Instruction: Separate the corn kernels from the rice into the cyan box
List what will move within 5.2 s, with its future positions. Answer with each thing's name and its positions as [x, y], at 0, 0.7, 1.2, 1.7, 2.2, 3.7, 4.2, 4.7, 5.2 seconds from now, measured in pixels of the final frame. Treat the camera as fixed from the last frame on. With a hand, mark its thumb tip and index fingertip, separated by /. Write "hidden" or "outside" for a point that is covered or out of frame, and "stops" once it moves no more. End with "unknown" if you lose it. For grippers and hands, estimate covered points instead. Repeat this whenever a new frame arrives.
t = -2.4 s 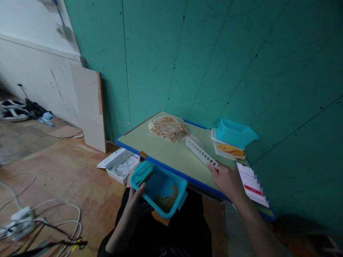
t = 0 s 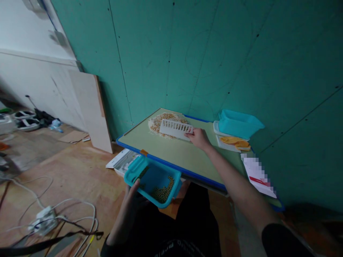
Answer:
white slotted plastic scraper: [176, 130] [175, 130] [174, 131] [173, 132] [170, 135] [168, 139] [193, 143] [196, 155] [189, 160]
right hand: [185, 135]/[186, 136] [184, 136]/[184, 136] [183, 137]/[183, 137] [182, 138]/[181, 138] [179, 140]/[179, 140] [175, 145]/[178, 145] [201, 149]/[202, 153] [205, 161]/[202, 164] [201, 166]/[196, 168]

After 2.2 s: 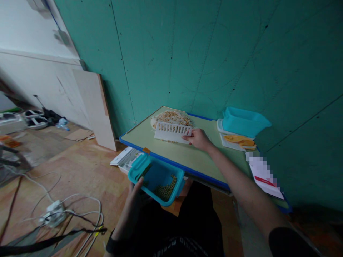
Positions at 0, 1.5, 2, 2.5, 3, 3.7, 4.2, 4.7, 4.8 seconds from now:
white slotted plastic scraper: [173, 133] [171, 137] [196, 141] [199, 153] [192, 159] [178, 159] [179, 130] [174, 133] [174, 133]
right hand: [182, 138]/[182, 138] [178, 143]/[180, 143] [204, 148]/[205, 152] [209, 159]/[206, 163] [204, 164]/[200, 167] [192, 164]/[187, 166] [188, 135]/[187, 136] [184, 138]/[183, 139] [183, 138]/[182, 139]

